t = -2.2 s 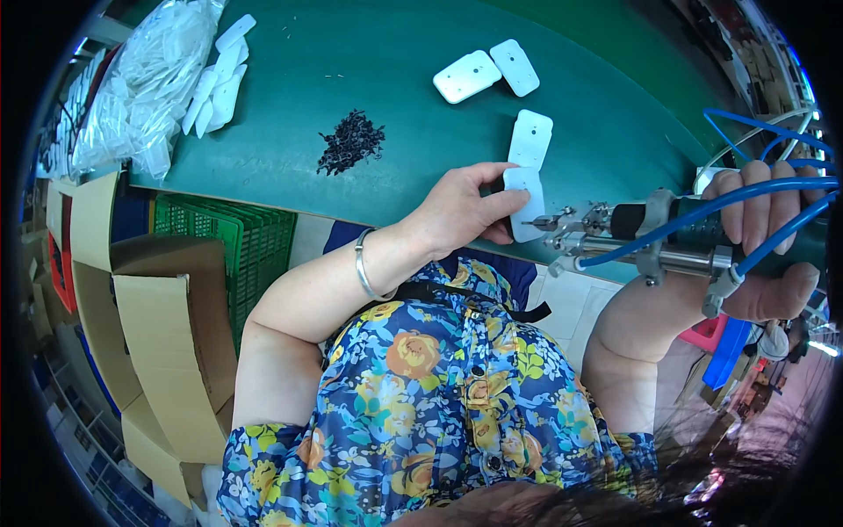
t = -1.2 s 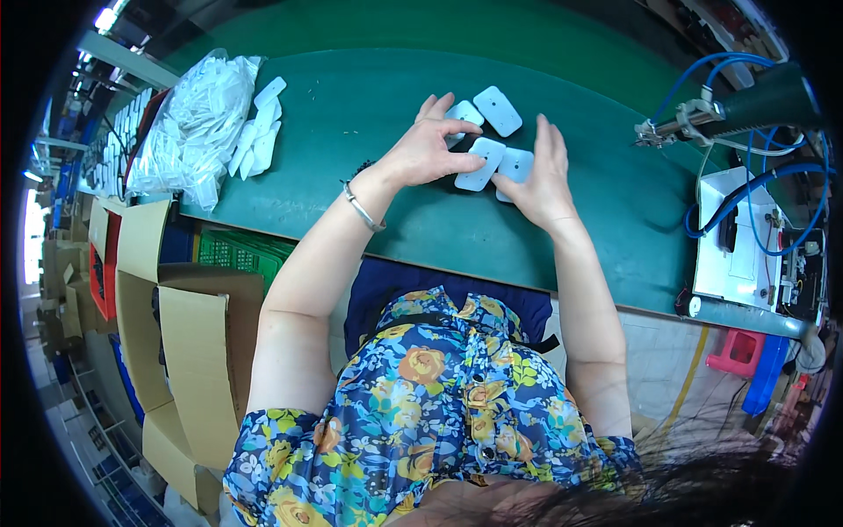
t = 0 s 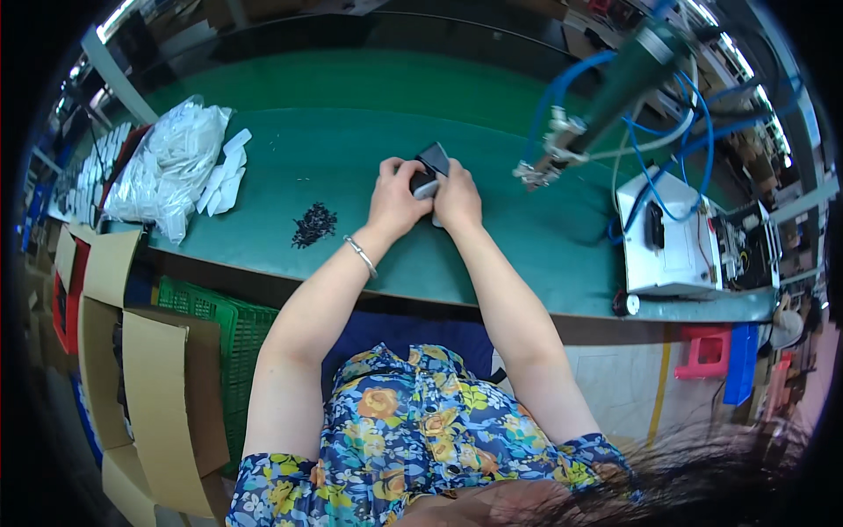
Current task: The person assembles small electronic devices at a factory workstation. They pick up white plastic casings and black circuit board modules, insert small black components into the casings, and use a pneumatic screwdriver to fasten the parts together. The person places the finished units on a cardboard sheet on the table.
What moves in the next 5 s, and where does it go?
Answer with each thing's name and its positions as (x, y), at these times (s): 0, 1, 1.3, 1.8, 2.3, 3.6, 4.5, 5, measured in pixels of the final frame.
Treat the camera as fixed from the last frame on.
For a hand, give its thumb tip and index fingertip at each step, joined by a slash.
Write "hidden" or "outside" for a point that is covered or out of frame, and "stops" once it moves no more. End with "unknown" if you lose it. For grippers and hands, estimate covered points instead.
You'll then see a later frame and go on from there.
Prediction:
assembled black device with white cover: (424, 188) (234, 334) (260, 377) (194, 424) hidden (188, 412) hidden hidden
assembled black device with white cover: (439, 217) (348, 296) (298, 316) (194, 354) (198, 337) (195, 369) (209, 378) (194, 380)
assembled black device with white cover: (418, 178) (239, 306) (247, 361) (180, 427) (201, 398) (165, 383) stops
assembled black device with white cover: (433, 159) (287, 260) (241, 310) (168, 371) (178, 351) (169, 374) (180, 384) (173, 388)
left hand: (431, 199)/(419, 168) (226, 326)/(251, 303) (247, 376)/(251, 351) (190, 424)/(184, 422) (219, 409)/(215, 400) (164, 379)/(175, 381) (194, 394)/(181, 385) (173, 385)/(184, 375)
right hand: (441, 177)/(450, 165) (325, 268)/(319, 269) (268, 296)/(268, 304) (172, 358)/(179, 359) (183, 338)/(192, 337) (176, 366)/(184, 369) (190, 380)/(197, 382) (175, 363)/(178, 368)

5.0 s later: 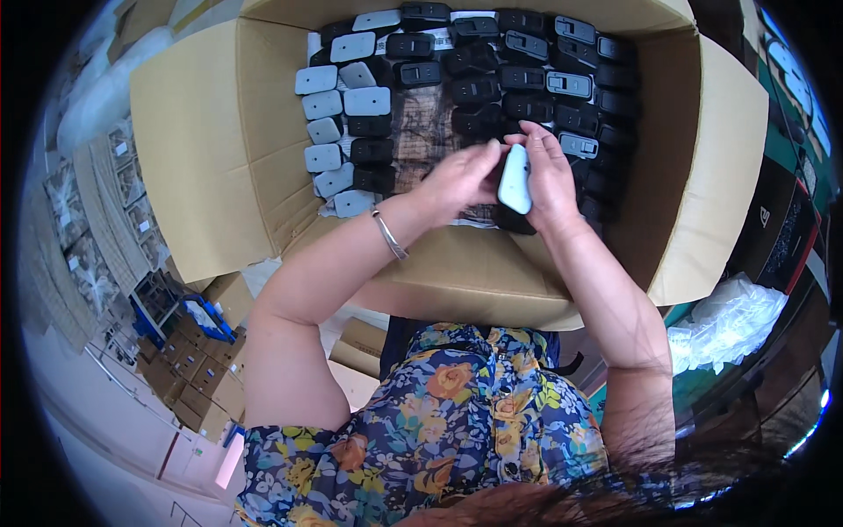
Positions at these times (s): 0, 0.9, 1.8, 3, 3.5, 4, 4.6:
assembled black device with white cover: (514, 180) hidden (475, 144) hidden hidden hidden hidden
left hand: (495, 144)/(515, 152) (486, 163)/(490, 152) (478, 180)/(481, 170) (458, 234)/(481, 210) (574, 348)/(595, 347) (609, 369)/(646, 389) (648, 380)/(665, 390)
right hand: (535, 131)/(519, 126) (550, 136)/(542, 136) (547, 150)/(539, 149) (498, 357)/(495, 354) (467, 330)/(457, 331) (460, 328)/(456, 323) (704, 429)/(705, 426)

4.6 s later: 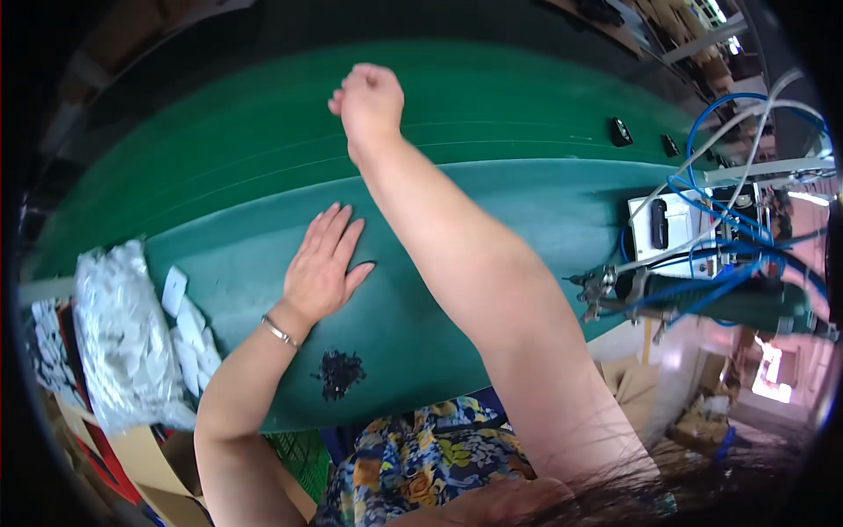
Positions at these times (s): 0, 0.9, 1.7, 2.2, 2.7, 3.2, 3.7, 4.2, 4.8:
cardboard sheet with black modules: hidden (616, 37) (616, 37) (616, 37) (592, 20) (561, 20) (482, 57) (461, 78) (474, 96)
black circuit board module: (620, 132) (575, 68) hidden hidden hidden hidden hidden hidden hidden
black circuit board module: (669, 145) hidden (614, 164) hidden hidden hidden hidden hidden hidden
black circuit board module: hidden hidden hidden hidden hidden (579, 49) (498, 113) (530, 204) (530, 204)
left hand: (365, 267)/(359, 223) (367, 297)/(364, 264) (374, 274)/(374, 248) (364, 293)/(367, 269) (351, 311)/(352, 289) (385, 261)/(386, 236) (339, 186)/(327, 172) (377, 144)/(375, 146) (337, 188)/(333, 173)
right hand: (359, 73)/(358, 71) (590, 55)/(586, 55) (604, 142)/(628, 159) (598, 47)/(596, 52) (571, 21)/(575, 20) (534, 46)/(537, 46) (417, 131)/(415, 134) (410, 189)/(408, 195) (594, 129)/(607, 130)

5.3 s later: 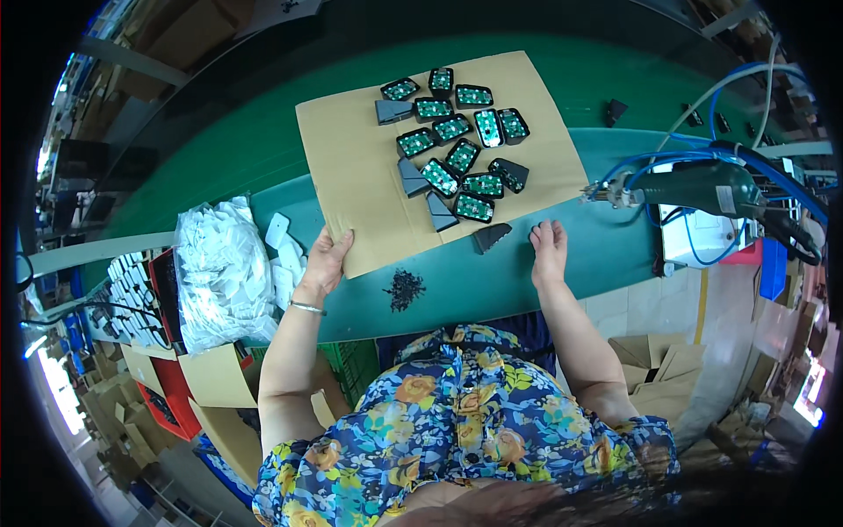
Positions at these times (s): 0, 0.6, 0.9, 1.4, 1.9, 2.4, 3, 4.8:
cardboard sheet with black modules: (441, 158) (418, 143) (415, 140) (424, 150) (422, 149) (431, 166) (471, 152) (463, 158)
black circuit board module: (491, 237) (514, 242) (516, 245) (516, 233) (532, 226) (553, 225) (565, 216) hidden
left hand: (352, 231)/(352, 216) (357, 250)/(350, 224) (348, 244)/(343, 221) (353, 237)/(348, 210) (345, 215)/(345, 200) (358, 232)/(359, 215) (380, 203)/(369, 196) (413, 132)/(405, 101)
right hand: (539, 222)/(551, 221) (496, 250)/(527, 209) (494, 258)/(532, 209) (492, 239)/(536, 199) (512, 229)/(550, 200) (535, 227)/(566, 196) (546, 220)/(576, 193) (621, 175)/(622, 166)

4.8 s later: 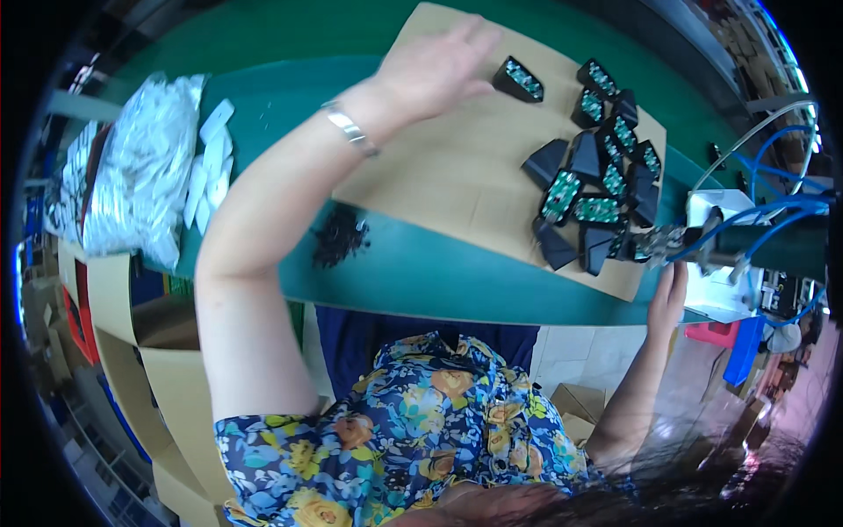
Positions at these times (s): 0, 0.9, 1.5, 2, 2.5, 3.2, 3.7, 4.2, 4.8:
white plastic cover: hidden hidden hidden (285, 175) (307, 246) (355, 266) (378, 253) (413, 289) (386, 269)
small black plastic pin: hidden hidden hidden hidden hidden hidden (429, 241) (406, 267) (405, 271)
left hand: (476, 81)/(490, 35) (293, 198)/(284, 174) (249, 104)/(244, 104) (273, 175)/(271, 146) (286, 256)/(280, 230) (337, 277)/(334, 247) (364, 269)/(360, 233) (408, 310)/(411, 246) (396, 288)/(392, 248)
right hand: (670, 270)/(673, 259) (522, 339)/(529, 343) (416, 240)/(418, 238) (394, 232)/(393, 221) (423, 241)/(422, 233) (408, 237)/(409, 228) (432, 251)/(433, 240) (412, 276)/(413, 264) (421, 283)/(412, 275)

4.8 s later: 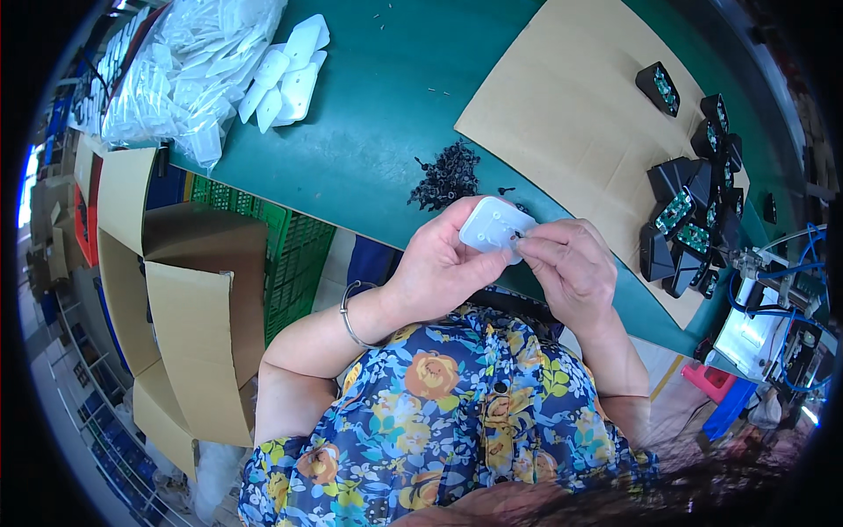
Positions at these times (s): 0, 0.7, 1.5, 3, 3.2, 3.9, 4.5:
black circuit board module: (657, 88) (657, 88) (657, 88) (657, 88) (657, 88) (647, 93) (567, 228)
white plastic cover: (497, 229) (498, 238) (507, 236) (523, 233) (570, 223) (636, 237) (580, 245)
small black plastic pin: (516, 237) (506, 244) (520, 240) (535, 235) (581, 226) (644, 235) hidden
left hand: (505, 254)/(508, 207) (503, 246)/(502, 220) (502, 239)/(501, 216) (526, 233)/(526, 211) (563, 213)/(563, 193) (630, 109)/(646, 72) (556, 252)/(570, 184)
right hand: (527, 255)/(529, 244) (521, 260)/(523, 246) (530, 255)/(538, 246) (573, 291)/(596, 218) (632, 240)/(609, 181) (688, 229)/(666, 210) (642, 210)/(574, 166)

